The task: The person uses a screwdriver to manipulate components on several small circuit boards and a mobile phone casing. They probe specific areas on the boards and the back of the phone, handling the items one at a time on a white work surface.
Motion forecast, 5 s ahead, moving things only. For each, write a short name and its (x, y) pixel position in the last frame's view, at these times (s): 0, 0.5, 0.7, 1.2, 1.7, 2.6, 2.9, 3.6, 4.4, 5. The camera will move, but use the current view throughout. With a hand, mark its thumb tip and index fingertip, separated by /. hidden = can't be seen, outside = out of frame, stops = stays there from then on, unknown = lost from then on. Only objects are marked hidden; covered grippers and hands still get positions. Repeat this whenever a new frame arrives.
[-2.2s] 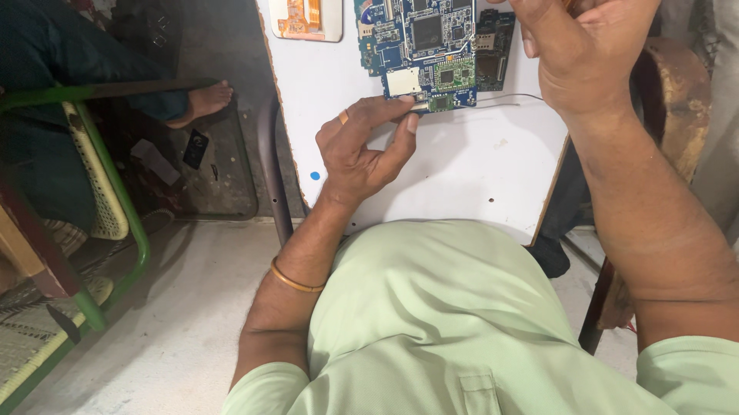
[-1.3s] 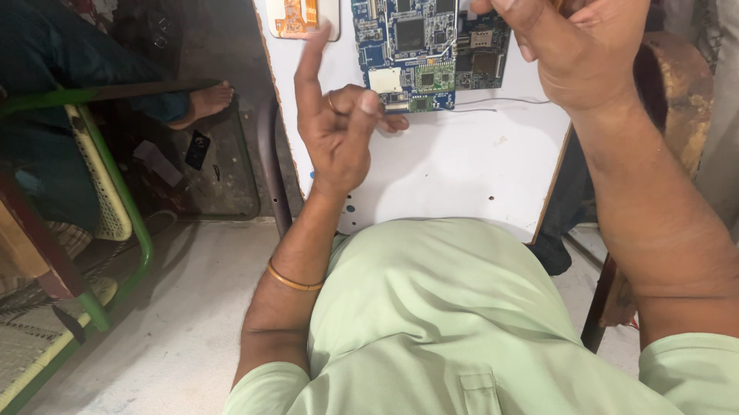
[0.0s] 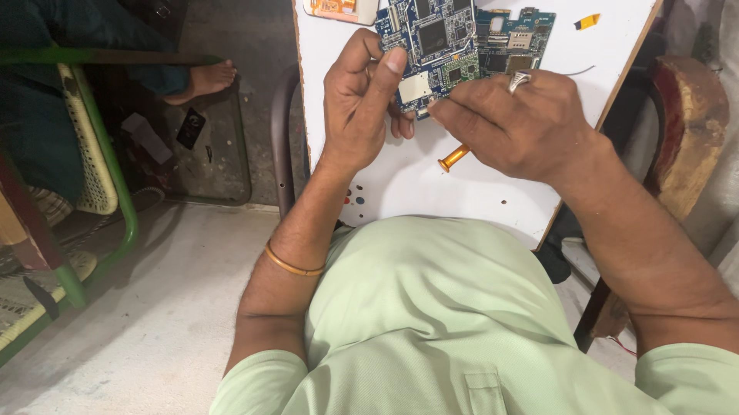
large blue L-shaped circuit board: (433, 39) (429, 36) (433, 39) (470, 12) (453, 25) (449, 33) stops
orange screwdriver: (457, 156) (577, 99) (570, 78) (555, 57) (530, 95) (521, 99) (523, 100) (516, 100) stops
left hand: (395, 56)/(394, 75) (388, 58)/(396, 72) (389, 59)/(396, 75) (409, 77)/(403, 23) (420, 90)/(390, 16) (418, 91)/(387, 22) (419, 92)/(388, 27) (418, 96)/(388, 40) (416, 94)/(386, 35) (417, 96)/(386, 32)
right hand: (452, 112)/(440, 107) (524, 35)/(534, 31) (517, 33)/(528, 20) (507, 32)/(518, 12) (485, 57)/(502, 44) (480, 65)/(492, 49) (481, 64)/(495, 51) (474, 63)/(487, 53) (474, 61)/(488, 46) (476, 60)/(487, 44)

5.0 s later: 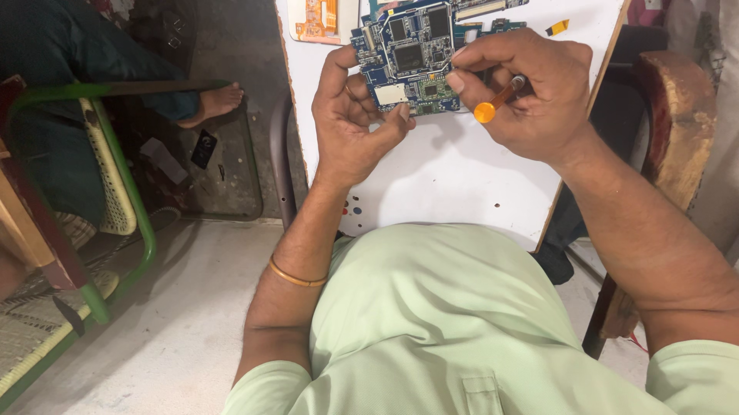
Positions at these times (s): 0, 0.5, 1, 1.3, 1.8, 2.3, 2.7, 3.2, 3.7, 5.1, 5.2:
large blue L-shaped circuit board: (410, 58) (420, 44) (418, 46) (501, 16) outside (458, 42) (436, 107) (412, 73) stops
orange screwdriver: (495, 104) (505, 77) (502, 77) (647, 7) (628, 6) (607, 4) (507, 75) (513, 56) outside (571, 10) (567, 5)
teal circuit board with white keypad: hidden hidden hidden (388, 33) (388, 33) (371, 10) (352, 21) (342, 9) outside outside outside
small blue-green circuit board: (490, 29) (490, 29) (490, 29) (490, 29) (480, 78) (480, 128) stops
left hand: (404, 107)/(370, 50) (427, 123)/(353, 22) (429, 125)/(352, 23) (427, 108)/(369, 32) (461, 118)/(451, 72) (398, 71)/(363, 30) (345, 64)/(335, 34) (305, 42)/(307, 6) (455, 18)/outside outside outside
right hand: (455, 72)/(464, 56) (472, 52)/(479, 35) (470, 52)/(476, 38) outside outside/(619, 16) (522, 28)/(535, 18) (482, 91)/(479, 81) (468, 33)/(484, 22) outside (498, 12)/outside (501, 6)/outside

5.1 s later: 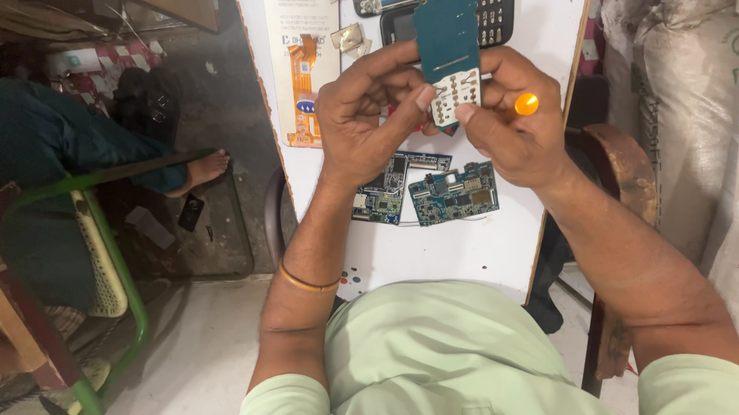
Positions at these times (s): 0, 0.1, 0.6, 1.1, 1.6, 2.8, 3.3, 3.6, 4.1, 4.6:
large blue L-shaped circuit board: (387, 184) (387, 184) (387, 184) (387, 184) (387, 184) (387, 184) (392, 181) (398, 192) (394, 203) (394, 203)
orange screwdriver: (525, 105) (522, 100) (518, 93) (516, 89) (506, 88) (510, 73) (530, 58) (524, 60) stops
teal circuit board with white keypad: (449, 60) (450, 62) (460, 66) (463, 65) (462, 64) (465, 53) (471, 65) (458, 68) stops
pink and blue toothbrush: (389, 113) (389, 113) (389, 113) (389, 113) (389, 113) (389, 113) (389, 113) (389, 113) (355, 142) (361, 96)
left hand: (425, 91)/(419, 44) (430, 92)/(422, 44) (437, 96)/(426, 43) (439, 97)/(426, 42) (436, 94)/(419, 46) (413, 99)/(373, 50) (400, 222)/(379, 189) (407, 191)/(374, 151) (406, 138)/(367, 118) (379, 109)/(352, 75)
right hand: (465, 106)/(457, 76) (466, 100)/(459, 76) (468, 94)/(465, 77) (468, 94)/(464, 76) (464, 93)/(461, 80) (471, 85)/(455, 60) (487, 74)/(466, 23) (476, 74)/(455, 46) stops

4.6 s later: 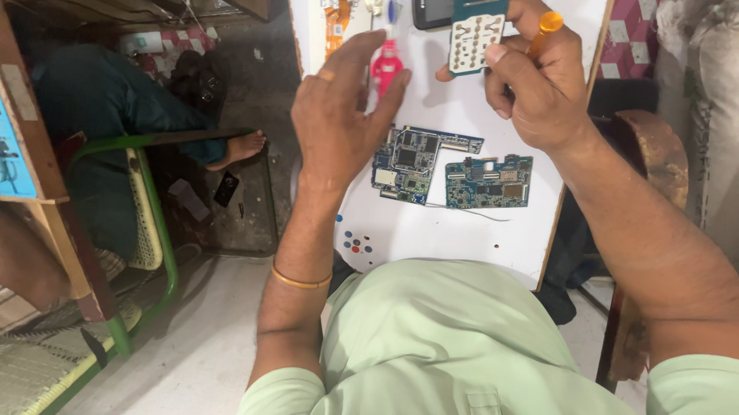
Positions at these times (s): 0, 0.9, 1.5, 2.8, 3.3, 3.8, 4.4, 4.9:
orange screwdriver: (544, 32) (524, 37) (497, 70) (481, 84) (473, 88) (466, 89) (471, 86) (482, 87)
teal circuit board with white keypad: (477, 28) (459, 37) (433, 58) (424, 76) (419, 79) (419, 80) (415, 82) (421, 76)
pink and blue toothbrush: (389, 46) (381, 70) stops
left hand: (404, 80)/(381, 45) (392, 104)/(373, 72) (426, 111)/(411, 88) (417, 106)/(409, 101) (414, 107)/(409, 102) stops
right hand: (496, 47)/(477, 22) (477, 56)/(461, 30) (464, 89)/(445, 64) (449, 91)/(435, 83) (444, 95)/(436, 90) (440, 94)/(441, 98) (439, 94)/(437, 100) (442, 110)/(431, 81)

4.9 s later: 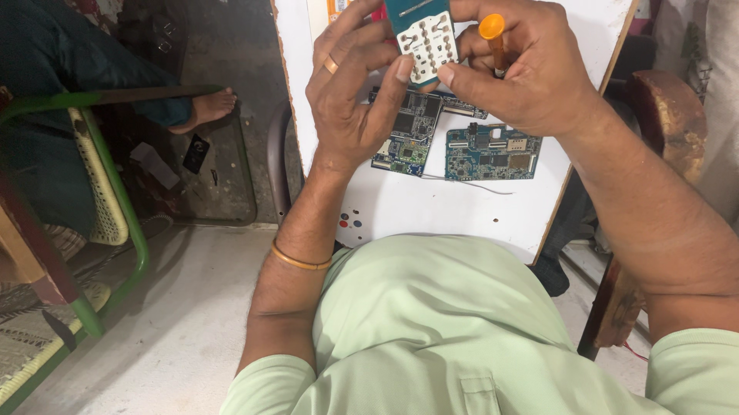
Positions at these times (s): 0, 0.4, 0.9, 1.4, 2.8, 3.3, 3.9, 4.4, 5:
orange screwdriver: (495, 39) (492, 41) (490, 47) (486, 47) (490, 41) (500, 36) (502, 35) (503, 39) (533, 16)
left hand: (410, 62)/(403, 61) (416, 70)/(406, 72) (418, 72)/(409, 71) (424, 75)/(413, 71) (413, 69)/(405, 60) (398, 64)/(403, 53) (414, 71)/(407, 71) (405, 69)/(400, 78) (420, 77)/(406, 85)
right hand: (447, 68)/(435, 32) (443, 71)/(442, 47) (443, 67)/(449, 46) (442, 62)/(448, 55) (454, 60)/(434, 48) (457, 53)/(429, 25) (455, 53)/(450, 10) (448, 62)/(442, 14) (467, 27)/(460, 37)

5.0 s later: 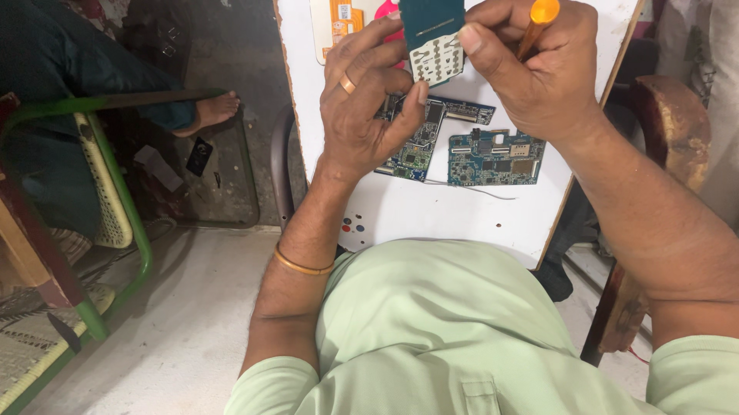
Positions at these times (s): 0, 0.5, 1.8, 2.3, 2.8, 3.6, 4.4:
orange screwdriver: (537, 25) (536, 37) (484, 110) (483, 117) (490, 117) (498, 111) (477, 128)
teal circuit board with white keypad: (433, 31) (429, 31) (398, 47) (404, 54) (400, 53) (399, 58) (389, 68)
left hand: (424, 83)/(409, 91) (426, 88)/(409, 96) (412, 74)/(401, 91) (417, 78)/(407, 84) (412, 78)/(402, 82) (417, 79)/(411, 70) (413, 81)/(409, 74)
right hand: (471, 35)/(464, 45) (457, 57)/(466, 35) (439, 74)/(437, 60) (440, 78)/(447, 74) (437, 80)/(448, 56) (439, 77)/(450, 64) (430, 91)/(434, 84)

